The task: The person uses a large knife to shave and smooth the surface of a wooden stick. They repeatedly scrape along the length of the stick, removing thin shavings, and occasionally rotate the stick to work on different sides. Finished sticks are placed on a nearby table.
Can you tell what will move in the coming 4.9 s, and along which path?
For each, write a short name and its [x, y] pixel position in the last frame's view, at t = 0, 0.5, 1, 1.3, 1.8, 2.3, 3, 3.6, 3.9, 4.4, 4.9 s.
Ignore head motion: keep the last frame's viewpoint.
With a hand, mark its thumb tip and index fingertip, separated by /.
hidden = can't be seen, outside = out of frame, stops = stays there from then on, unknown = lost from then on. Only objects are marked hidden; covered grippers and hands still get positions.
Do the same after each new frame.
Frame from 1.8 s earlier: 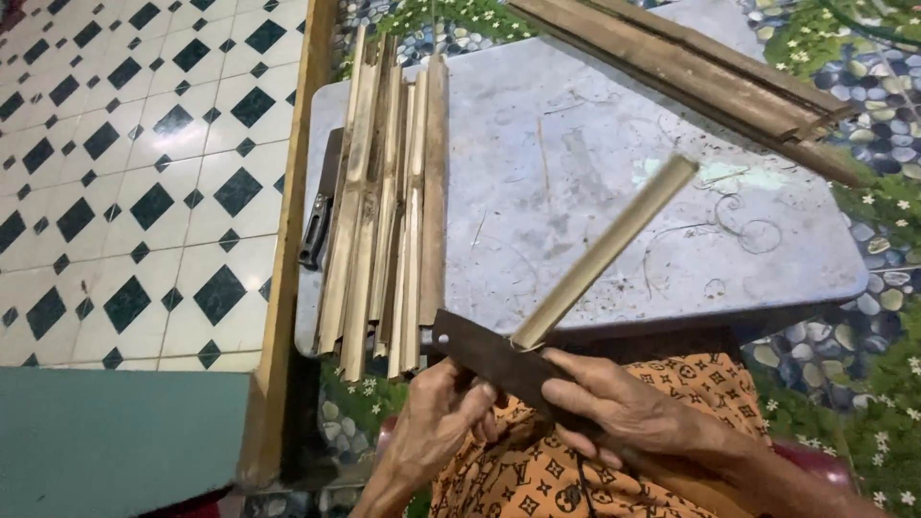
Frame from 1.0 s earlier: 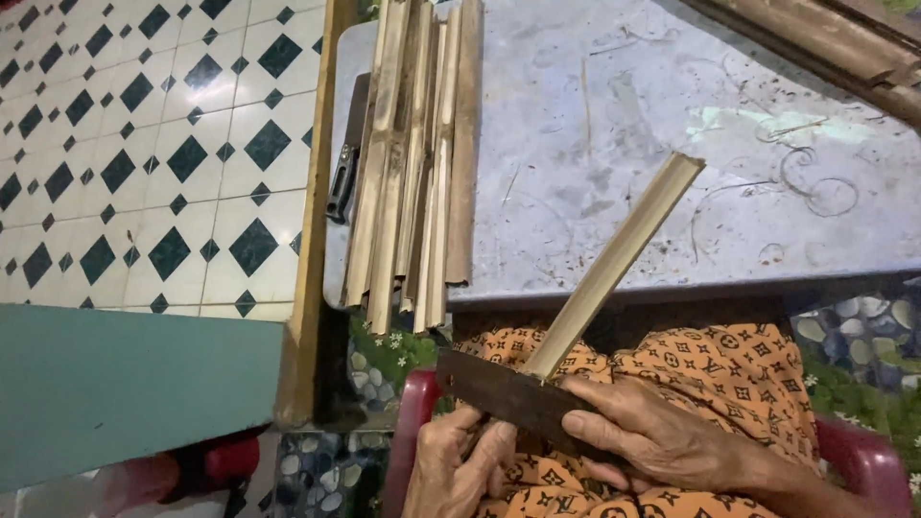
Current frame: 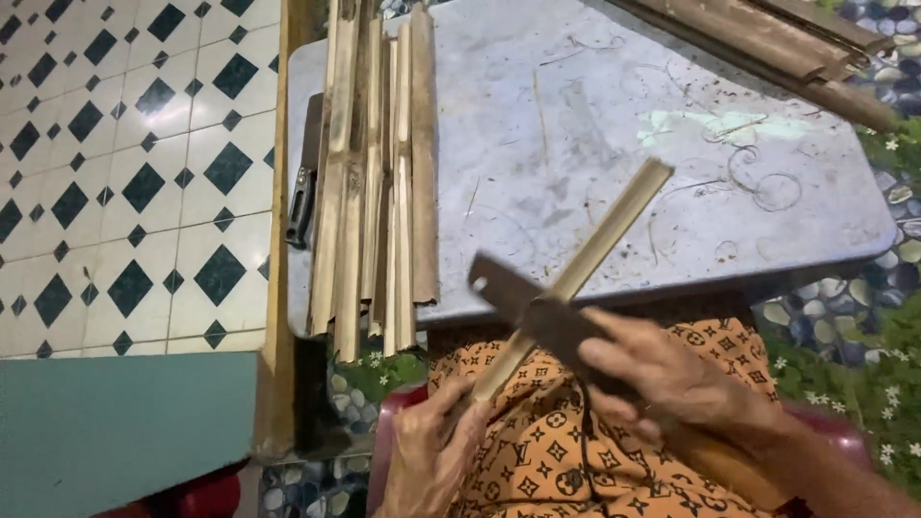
large dark knife with wooden handle: [564, 332] [585, 326] [649, 250] [545, 343] [647, 244] [565, 317] [650, 230] [573, 290] [542, 308] [556, 315] [568, 300]
split bamboo stick: [494, 380] [464, 437] [444, 405] [495, 358] [480, 394] [475, 360] [473, 384] [473, 334] [484, 323] [498, 327] [496, 339]
left hand: [479, 402]/[483, 383] [455, 453]/[466, 430] [434, 434]/[445, 413] [484, 377]/[492, 370] [477, 409]/[484, 392] [472, 373]/[486, 375] [470, 402]/[483, 383] [483, 362]/[467, 323] [488, 332]/[475, 311] [500, 350]/[494, 318] [497, 366]/[446, 329]
right hand: [592, 347]/[542, 331] [609, 349]/[570, 344] [664, 271]/[651, 244] [569, 357]/[531, 347] [662, 264]/[622, 239] [597, 329]/[553, 313] [669, 257]/[632, 235] [605, 317]/[561, 271] [577, 330]/[539, 273] [590, 337]/[554, 272] [599, 324]/[568, 270]

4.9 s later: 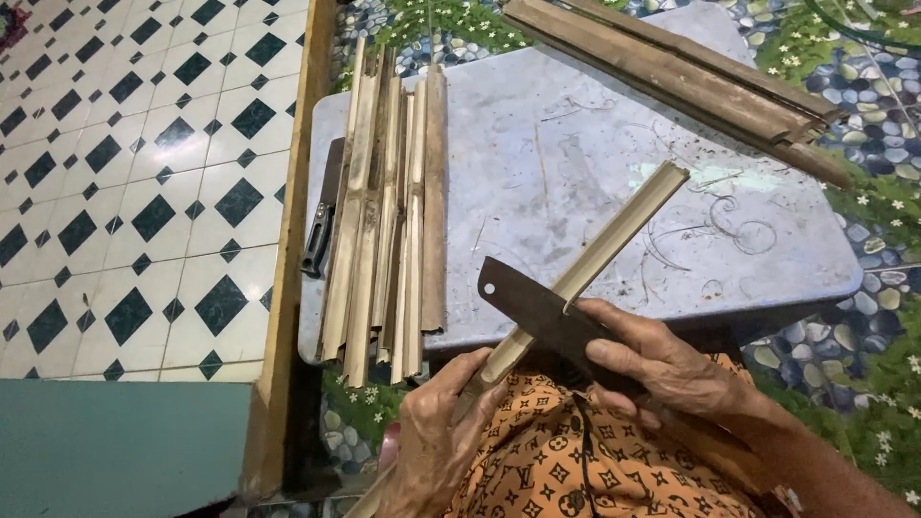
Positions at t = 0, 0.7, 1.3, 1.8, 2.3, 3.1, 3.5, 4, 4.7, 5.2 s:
large dark knife with wooden handle: [566, 329] [769, 200] [684, 246] [560, 334] [668, 247] [546, 349] [572, 321] [559, 344] [540, 356] [551, 359]
split bamboo stick: [502, 360] [458, 386] [489, 365] [509, 354] [500, 365] [524, 296] [505, 329] [541, 294] [536, 317] [537, 312]
left hand: [502, 388]/[459, 347] [456, 409]/[451, 380] [476, 383]/[496, 345] [486, 382]/[502, 340] [478, 390]/[491, 349] [480, 353]/[479, 325] [493, 357]/[480, 315] [502, 353]/[484, 311] [488, 363]/[505, 357] [484, 360]/[501, 326]
right hand: [594, 351]/[566, 302] [765, 223]/[749, 191] [697, 269]/[663, 249] [589, 349]/[549, 334] [684, 276]/[659, 262] [575, 372]/[538, 310] [595, 342]/[560, 292] [584, 364]/[550, 308] [565, 369]/[533, 361] [572, 373]/[550, 345]

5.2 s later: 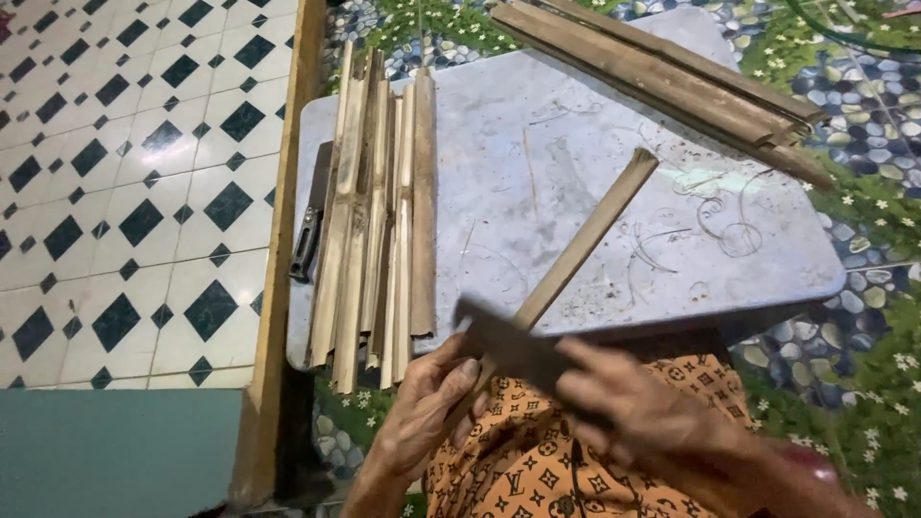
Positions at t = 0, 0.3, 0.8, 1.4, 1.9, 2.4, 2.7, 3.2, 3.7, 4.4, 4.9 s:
large dark knife with wooden handle: [540, 364] [577, 320] [708, 228] [547, 327] [537, 337] [557, 318] [548, 323] [535, 335] [612, 267] [514, 354] [531, 336]
split bamboo stick: [525, 317] [490, 371] [454, 364] [490, 342] [497, 358] [505, 355] [499, 360] [493, 358] [455, 336] [473, 347] [487, 350]
left hand: [472, 366]/[490, 331] [467, 380]/[493, 345] [443, 383]/[456, 343] [487, 358]/[503, 319] [499, 368]/[506, 381] [495, 370]/[507, 372] [490, 374]/[508, 360] [486, 369]/[504, 351] [450, 354]/[463, 334] [474, 362]/[478, 329] [480, 364]/[496, 342]
right hand: [561, 378]/[539, 350] [602, 339]/[563, 317] [716, 248]/[687, 256] [564, 350]/[536, 338] [559, 356]/[546, 303] [576, 343]/[563, 294] [562, 347]/[541, 307] [544, 351]/[523, 340] [610, 293]/[584, 282] [530, 368]/[524, 381] [553, 356]/[516, 338]

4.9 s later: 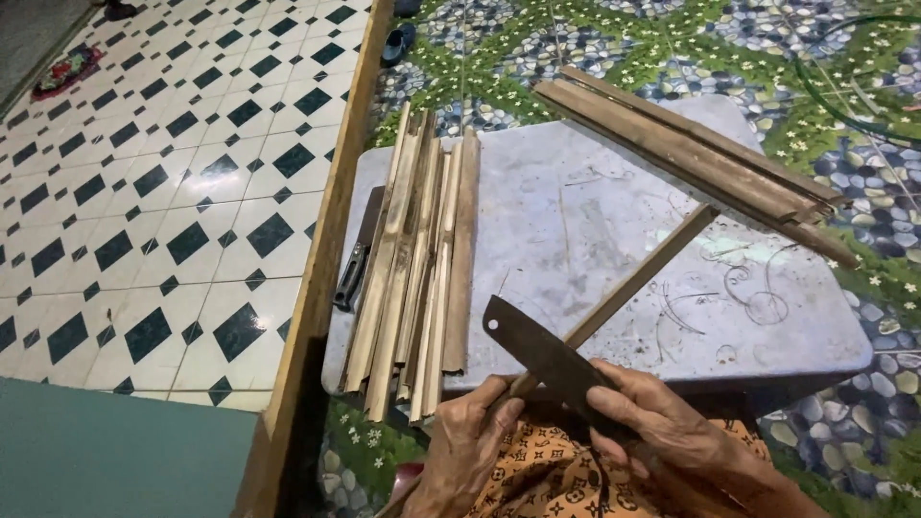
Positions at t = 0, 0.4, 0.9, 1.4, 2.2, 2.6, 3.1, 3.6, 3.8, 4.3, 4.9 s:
large dark knife with wooden handle: [568, 374] [751, 261] [597, 350] [712, 295] [698, 312] [582, 388] [650, 348] [629, 355] [644, 347] [665, 347] [604, 374]
split bamboo stick: [524, 384] [503, 388] [515, 372] [489, 388] [490, 421] [521, 402] [496, 415] [508, 421] [497, 432] [483, 451] [517, 381]
left hand: [517, 396]/[532, 378] [495, 402]/[501, 390] [496, 394]/[498, 369] [478, 400]/[484, 394] [485, 438]/[494, 432] [514, 415]/[509, 406] [492, 422]/[505, 440] [505, 427]/[518, 445] [490, 439]/[506, 446] [476, 457]/[492, 470] [508, 399]/[523, 403]
right hand: [590, 394]/[553, 375] [753, 289]/[740, 296] [619, 366]/[584, 359] [722, 313]/[691, 313] [710, 335]/[683, 334] [607, 402]/[570, 386] [668, 368]/[649, 380] [659, 375]/[616, 354] [665, 372]/[636, 369] [685, 373]/[647, 354] [632, 395]/[601, 336]

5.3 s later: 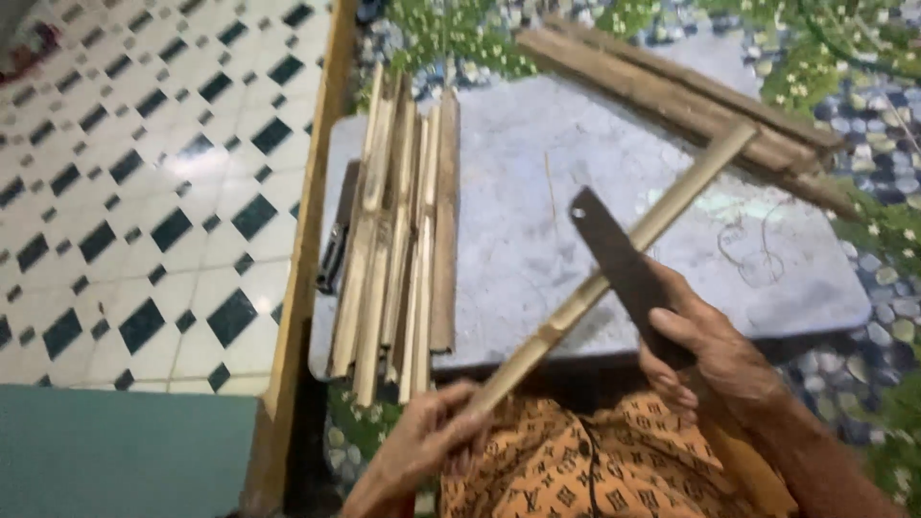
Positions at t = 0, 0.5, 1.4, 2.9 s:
large dark knife with wooden handle: [640, 291] [618, 299] [612, 316] [606, 320]
split bamboo stick: [553, 331] [583, 300] [615, 265] hidden
left hand: [486, 414]/[503, 411] [475, 388]/[484, 409] [466, 396]/[467, 404] unknown
right hand: [654, 316]/[631, 253] [639, 320]/[612, 285] [633, 340]/[602, 313] [630, 349]/[604, 276]

